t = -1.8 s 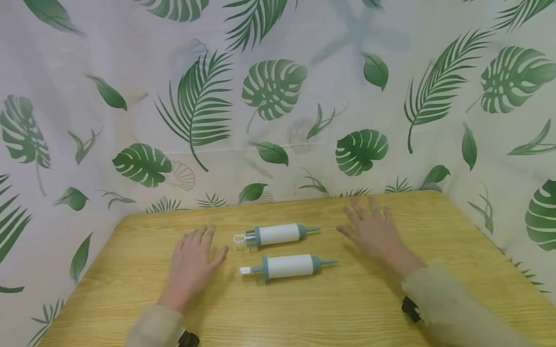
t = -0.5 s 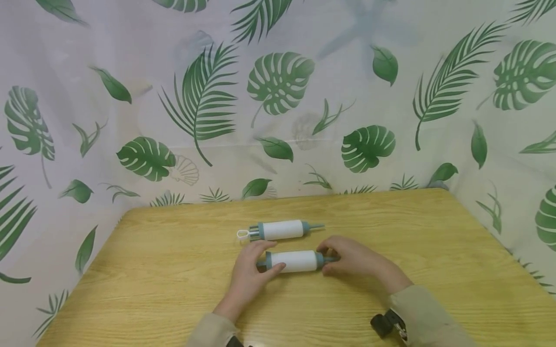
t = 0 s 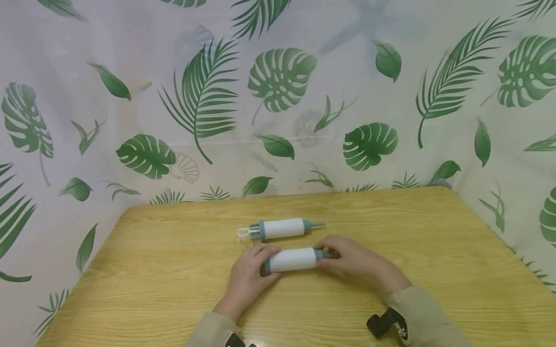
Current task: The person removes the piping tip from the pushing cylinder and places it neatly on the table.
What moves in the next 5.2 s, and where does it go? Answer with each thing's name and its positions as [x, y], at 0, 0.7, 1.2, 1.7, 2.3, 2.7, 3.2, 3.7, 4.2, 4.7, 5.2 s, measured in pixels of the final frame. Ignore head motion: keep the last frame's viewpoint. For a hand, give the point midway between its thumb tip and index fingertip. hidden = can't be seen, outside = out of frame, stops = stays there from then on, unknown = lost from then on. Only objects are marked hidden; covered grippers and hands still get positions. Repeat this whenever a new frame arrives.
long teal piping tip: [329, 255] [328, 250] hidden hidden hidden [325, 243] [327, 248] [328, 249] [329, 249] hidden hidden
teal screw ring: [319, 255] [317, 250] [317, 248] [317, 249] [316, 246] [314, 244] [317, 249] stops
right hand: [320, 250] [320, 244] [319, 243] [318, 244] [319, 241] [318, 238] [320, 244] stops

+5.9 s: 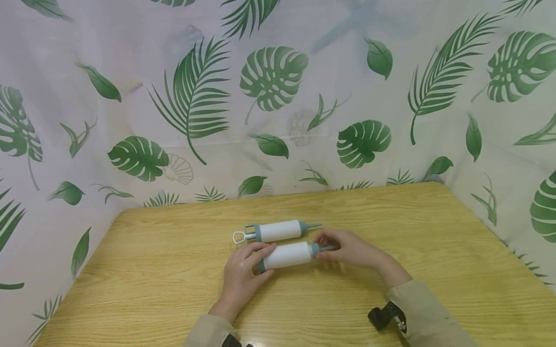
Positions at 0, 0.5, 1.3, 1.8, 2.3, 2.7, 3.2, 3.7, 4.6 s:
long teal piping tip: [327, 249] [331, 245] [326, 247] [317, 254] [314, 257] [313, 256] [306, 253] [303, 255] [301, 255]
teal screw ring: [315, 250] [320, 246] [313, 248] [304, 256] [300, 258] [300, 258] [295, 254] [299, 256] [307, 251]
left hand: [285, 252] [283, 250] [286, 252] [295, 252] [304, 255] [305, 254] [300, 249] [305, 251] [305, 249]
right hand: [320, 244] [323, 241] [319, 243] [311, 250] [307, 254] [308, 253] [317, 247] stops

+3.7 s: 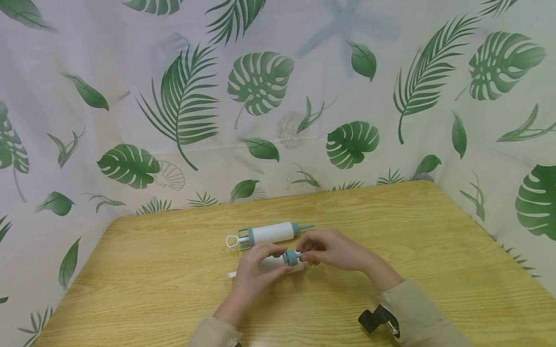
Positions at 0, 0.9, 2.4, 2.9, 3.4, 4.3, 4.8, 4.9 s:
long teal piping tip: [295, 256] [292, 256] [329, 257] stops
teal screw ring: [290, 257] [298, 252] [352, 250] [354, 255] stops
left hand: [297, 253] [296, 251] [330, 251] [334, 256] [332, 255] [293, 224] [276, 225] [276, 225]
right hand: [306, 249] [305, 247] [355, 245] [360, 249] [359, 250] [337, 233] [314, 224] [310, 221]

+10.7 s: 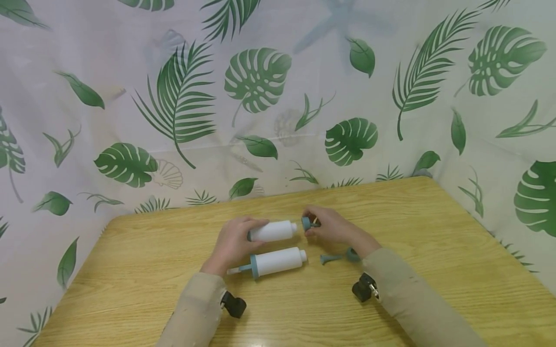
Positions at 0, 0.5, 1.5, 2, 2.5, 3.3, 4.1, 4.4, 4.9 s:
long teal piping tip: [315, 225] [316, 227] [306, 226] [299, 230] [292, 229] [287, 229] [286, 228] [291, 226] [309, 228]
teal screw ring: [307, 224] [307, 227] [297, 225] [290, 230] [282, 227] [286, 228] [293, 225] [305, 223] [336, 223]
left hand: [277, 227] [277, 228] [289, 220] [297, 226] [290, 224] [294, 225] [293, 225] [293, 223] [309, 225]
right hand: [310, 223] [311, 226] [302, 226] [296, 231] [303, 226] [299, 226] [301, 223] [311, 219] [339, 219]

